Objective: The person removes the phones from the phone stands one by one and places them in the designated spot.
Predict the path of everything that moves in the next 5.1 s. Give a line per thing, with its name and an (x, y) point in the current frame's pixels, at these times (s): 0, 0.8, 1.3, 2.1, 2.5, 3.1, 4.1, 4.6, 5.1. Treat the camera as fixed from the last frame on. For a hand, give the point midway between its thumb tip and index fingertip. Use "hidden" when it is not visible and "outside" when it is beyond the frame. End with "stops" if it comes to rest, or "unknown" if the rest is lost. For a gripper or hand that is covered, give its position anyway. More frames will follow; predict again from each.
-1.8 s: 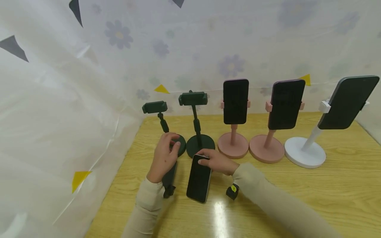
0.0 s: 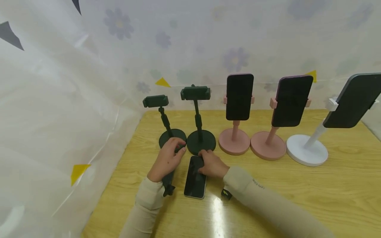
black phone with silver edge: (196, 177) (195, 177) (196, 177) (196, 181) (204, 176) stops
black phone with purple edge: (239, 97) (239, 97) (239, 97) (239, 97) (239, 97) (239, 97) (239, 97) (239, 98) (238, 107)
pink phone stand: (236, 128) (236, 128) (236, 128) (236, 128) (236, 128) (236, 128) (236, 132) (236, 132) (234, 140)
left hand: (187, 146) (186, 151) (185, 151) (190, 152) (202, 145) (229, 129) (246, 122) (244, 123) (243, 132)
right hand: (200, 163) (198, 164) (199, 163) (203, 167) (221, 163) (253, 159) (280, 160) (281, 162) (277, 161)

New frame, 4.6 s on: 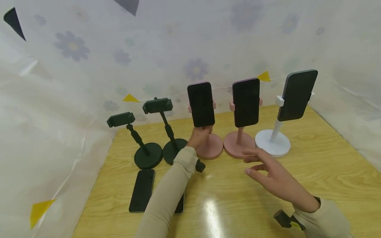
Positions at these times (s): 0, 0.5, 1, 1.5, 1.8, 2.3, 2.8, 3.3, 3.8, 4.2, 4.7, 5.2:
black phone with purple edge: (201, 104) (201, 114) (207, 124) (214, 132) (214, 132) (211, 133) (209, 135) (210, 135) (209, 132) (210, 128) (209, 127) (209, 125)
pink phone stand: (207, 136) (206, 145) (212, 155) (218, 164) (217, 164) (218, 164) (218, 166) (219, 166) (218, 164) stops
left hand: (213, 127) (213, 136) (220, 143) (228, 150) (229, 144) (228, 149) (229, 150) (228, 154) (227, 155) stops
right hand: (244, 160) (241, 160) (243, 154) (245, 144) (244, 130) (222, 108) (204, 114) (200, 115) (201, 112) (201, 108) (201, 107) (201, 104)

